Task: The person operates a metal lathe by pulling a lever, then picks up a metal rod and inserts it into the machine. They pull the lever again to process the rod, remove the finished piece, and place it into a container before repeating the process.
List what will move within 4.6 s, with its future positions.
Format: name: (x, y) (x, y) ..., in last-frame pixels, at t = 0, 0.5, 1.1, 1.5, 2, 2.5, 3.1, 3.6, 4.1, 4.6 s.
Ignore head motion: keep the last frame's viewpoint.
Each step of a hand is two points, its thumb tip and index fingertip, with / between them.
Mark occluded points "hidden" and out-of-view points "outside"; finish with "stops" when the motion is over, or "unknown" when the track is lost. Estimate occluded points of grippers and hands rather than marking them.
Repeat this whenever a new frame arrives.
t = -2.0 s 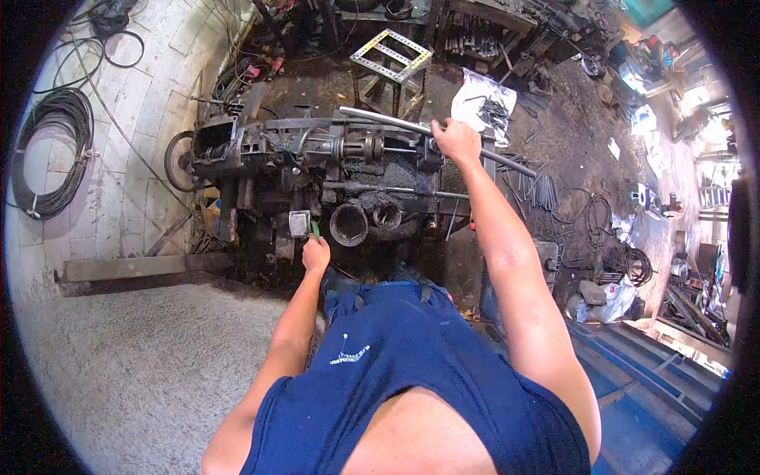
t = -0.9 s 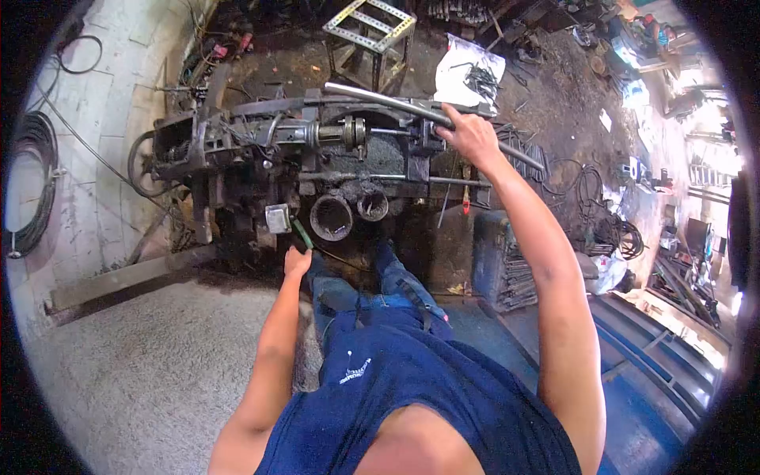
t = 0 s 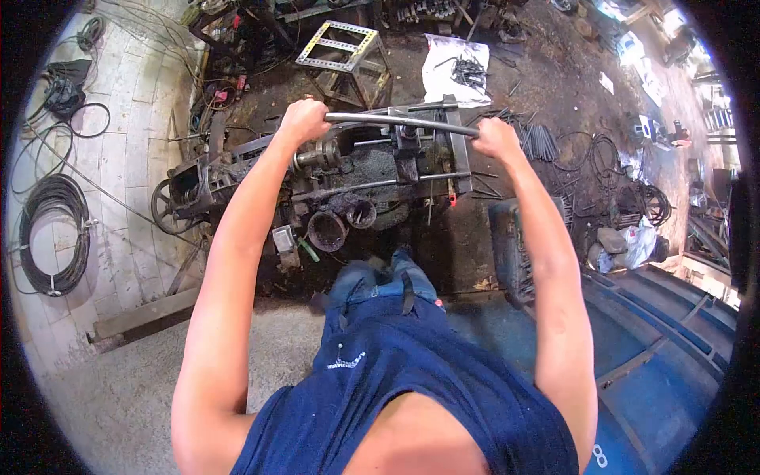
long steel handle bar: (401, 120) (401, 121) (400, 130) (396, 145) (405, 135) (403, 135) (404, 129) stops
short dark metal rod: (374, 142) (374, 142) (374, 142) (374, 142) (374, 142) (374, 142) (374, 142) (374, 142) (421, 137) (471, 139)
left hand: (324, 125)/(319, 121) (331, 117)/(319, 120) (365, 193)/(354, 200) (386, 229)/(378, 229) (351, 333)/(351, 317) (359, 317)/(357, 302) (369, 320)/(362, 312) (370, 309)/(362, 304) (376, 303)/(365, 299) (372, 235)/(363, 222)
right hand: (479, 140)/(484, 136) (478, 137)/(483, 134) (443, 71)/(443, 69) (394, 50)/(401, 27) (374, 213)/(388, 194) (421, 110)/(425, 85) (426, 111)/(421, 90) (430, 126)/(431, 129) (436, 141)/(435, 135) (493, 150)/(499, 146)

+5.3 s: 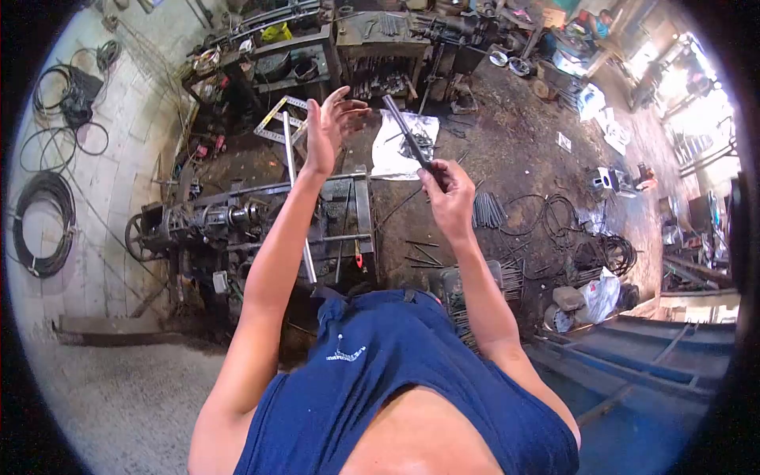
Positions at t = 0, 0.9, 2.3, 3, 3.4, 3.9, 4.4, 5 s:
short dark metal rod: (410, 140) (163, 286) hidden hidden hidden hidden hidden hidden
left hand: (307, 98)/(350, 88) (243, 130)/(315, 117) (365, 253)/(369, 239) (403, 292)/(410, 284) (460, 305)/(457, 297) (481, 311)/(477, 305) (473, 300)/(467, 295) (474, 289)/(468, 284)
right hand: (421, 175)/(427, 172) (317, 237)/(315, 231) (416, 266)/(415, 268) (431, 325)/(428, 323) (463, 339)/(462, 336) (475, 324)/(476, 326) (478, 313)/(479, 316) (488, 307)/(485, 304)

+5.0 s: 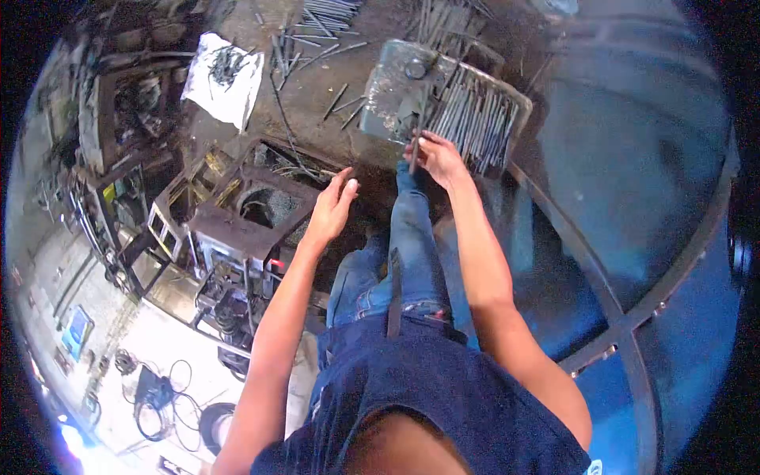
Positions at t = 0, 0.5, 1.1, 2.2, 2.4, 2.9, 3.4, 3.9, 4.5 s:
long steel handle bar: (221, 344) (221, 344) (196, 344) (187, 303) (184, 301) (175, 325) (202, 265) stops
short dark metal rod: (418, 133) (247, 275) (191, 339) (206, 274) (206, 264) (208, 261) (206, 260) (209, 258) hidden
sliding metal vise carriage: (226, 306) (226, 306) (226, 306) (202, 308) (197, 309) (184, 344) (211, 290) stops
left hand: (352, 182)/(350, 169) (236, 334)/(230, 309) (209, 367)/(196, 368) (200, 331)/(202, 337) (195, 325)/(198, 331) (196, 342)/(189, 346) (215, 286)/(218, 276) (214, 278)/(216, 269) (214, 274)/(222, 265)
right hand: (420, 138)/(415, 135) (255, 286)/(251, 277) (206, 349)/(202, 337) (208, 276)/(211, 262) (207, 264)/(211, 251) (211, 261)/(208, 254) (210, 263)/(202, 258) (208, 260)/(197, 254) (189, 309)/(183, 300)

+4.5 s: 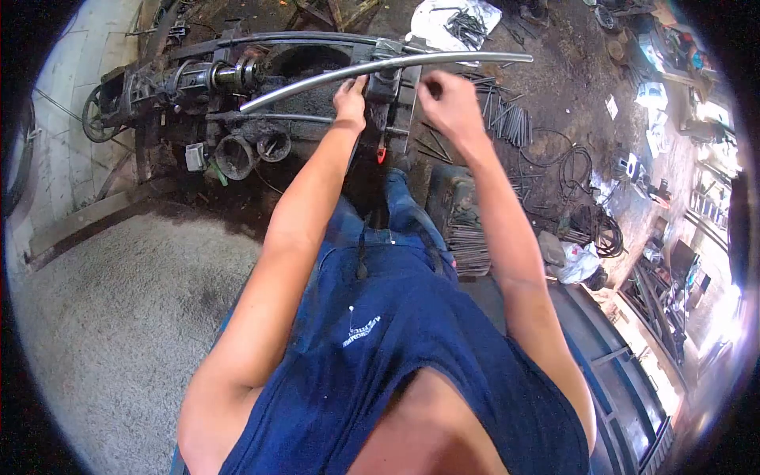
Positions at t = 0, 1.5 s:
right hand: (419, 92)/(425, 80) (384, 114)/(397, 106)

